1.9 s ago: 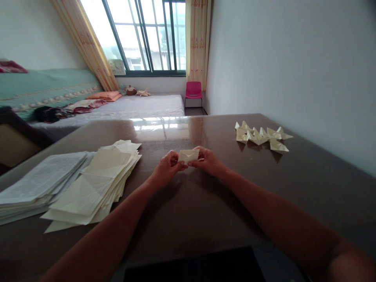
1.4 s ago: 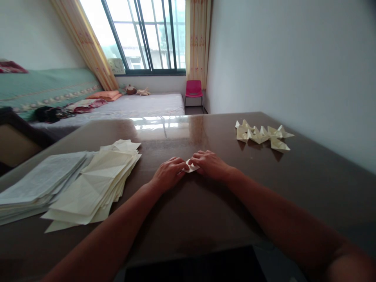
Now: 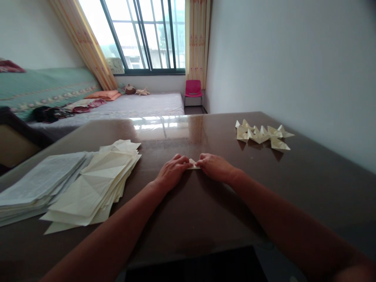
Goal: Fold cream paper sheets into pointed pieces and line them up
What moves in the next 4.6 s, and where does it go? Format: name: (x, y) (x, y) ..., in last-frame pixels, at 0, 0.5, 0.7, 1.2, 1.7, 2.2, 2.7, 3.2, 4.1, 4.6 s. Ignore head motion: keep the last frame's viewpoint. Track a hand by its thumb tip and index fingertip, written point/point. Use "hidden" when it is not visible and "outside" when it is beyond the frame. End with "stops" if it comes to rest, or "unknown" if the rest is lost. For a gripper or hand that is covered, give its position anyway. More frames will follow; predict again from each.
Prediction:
cream folded paper boat: (193, 164) (193, 165) (192, 164) (191, 164) (190, 163) (188, 159) (187, 160) (187, 159) (190, 163) (190, 164)
left hand: (189, 168)/(195, 166) (186, 175)/(193, 169) (186, 174)/(193, 170) (184, 172)/(193, 169) (181, 164)/(186, 157) (186, 162)/(189, 154) (188, 162)/(189, 155) (187, 162)/(188, 155) (191, 164)/(194, 156) (188, 163)/(193, 158)
right hand: (199, 167)/(199, 170) (203, 174)/(200, 174) (203, 176)/(203, 179) (197, 169)/(190, 163) (192, 166)/(192, 164) (191, 157)/(189, 155) (189, 160)/(188, 153) (188, 162)/(190, 157) (190, 164)/(190, 160) (192, 163)/(190, 158)

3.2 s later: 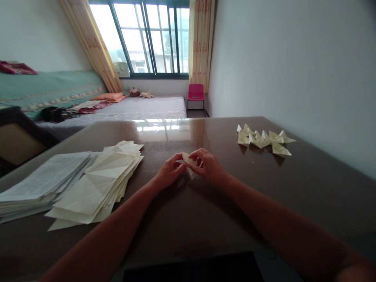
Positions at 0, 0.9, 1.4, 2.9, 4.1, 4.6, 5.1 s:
cream folded paper boat: (189, 161) (191, 166) (191, 166) (191, 171) (191, 173) (193, 168) (198, 162)
left hand: (188, 164)/(189, 158) (192, 167)/(195, 159) (189, 165)/(194, 161) (190, 177)/(191, 179) (190, 176)/(191, 170) (188, 167)/(187, 166) (188, 167)/(189, 164)
right hand: (189, 164)/(191, 160) (191, 167)/(191, 162) (193, 166)/(192, 161) (193, 175)/(193, 173) (194, 172)/(190, 169) (194, 167)/(192, 164) (201, 163)/(196, 156)

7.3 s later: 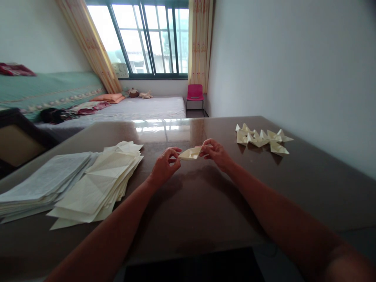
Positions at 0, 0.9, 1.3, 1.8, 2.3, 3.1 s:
cream folded paper boat: (191, 154) (185, 155) (185, 159) (188, 162) (187, 163) (191, 171)
left hand: (181, 160)/(178, 159) (184, 160)/(176, 163) (184, 161)/(175, 164) (188, 165)/(180, 160) (188, 167)/(184, 163) (185, 172)/(185, 158)
right hand: (202, 147)/(204, 149) (200, 150)/(202, 152) (195, 160)/(195, 152) (193, 170)/(194, 171) (191, 165)/(194, 170) (202, 171)/(199, 160)

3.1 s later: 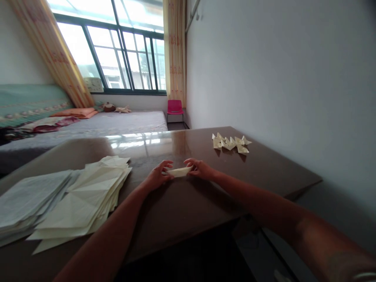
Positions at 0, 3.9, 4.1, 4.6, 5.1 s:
cream folded paper boat: (179, 172) (249, 150) stops
creased cream paper sheet: (94, 183) (94, 183) (94, 183) (101, 180) (137, 176)
left hand: (172, 178)/(172, 165) (102, 194)/(85, 192) (102, 193)/(84, 191) (101, 194)/(84, 183) (119, 167)/(115, 168)
right hand: (187, 175)/(184, 166) (183, 180)/(178, 183) (173, 182)/(169, 185) (176, 186)/(171, 189) (175, 173)/(172, 174)

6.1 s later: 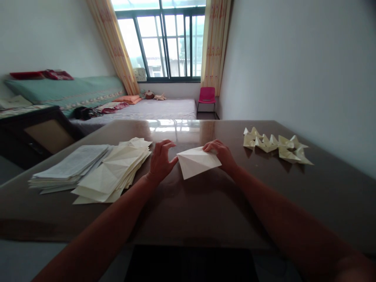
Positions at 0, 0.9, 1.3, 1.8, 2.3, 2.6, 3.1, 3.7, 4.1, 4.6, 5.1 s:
creased cream paper sheet: (198, 161) (191, 162) (190, 163) (189, 162) (187, 160) (188, 159) (192, 153) (192, 150) (191, 152) (190, 151) (196, 151)
left hand: (179, 155)/(177, 145) (181, 164)/(179, 148) (181, 165)/(184, 164) (181, 164)/(182, 165) (193, 173)/(196, 166) (192, 171)/(195, 162) (188, 158)/(192, 155) (187, 158)/(190, 157) (186, 162)/(193, 157) (190, 162)/(192, 161) (193, 160)/(193, 163)
right hand: (206, 158)/(206, 155) (200, 161)/(202, 148) (199, 160)/(198, 157) (199, 160)/(198, 158) (196, 162)/(192, 156) (187, 181)/(189, 159) (197, 157)/(192, 152) (201, 157)/(194, 156) (201, 158)/(196, 159) (198, 157)/(194, 158) (203, 150)/(202, 154)

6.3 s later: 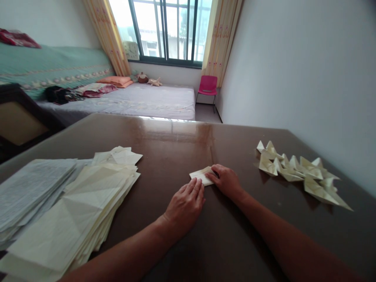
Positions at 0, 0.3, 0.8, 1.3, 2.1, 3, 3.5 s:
left hand: (203, 199)/(205, 185) (202, 198)/(204, 184) (202, 198)/(205, 185) (202, 197)/(205, 186) (199, 198)/(204, 188) (197, 188)/(196, 173) (201, 193)/(206, 190)
right hand: (207, 173)/(211, 176) (208, 173)/(212, 175) (208, 172)/(213, 176) (208, 172)/(212, 175) (213, 193)/(205, 188) (211, 178)/(208, 170) (210, 179)/(205, 160)

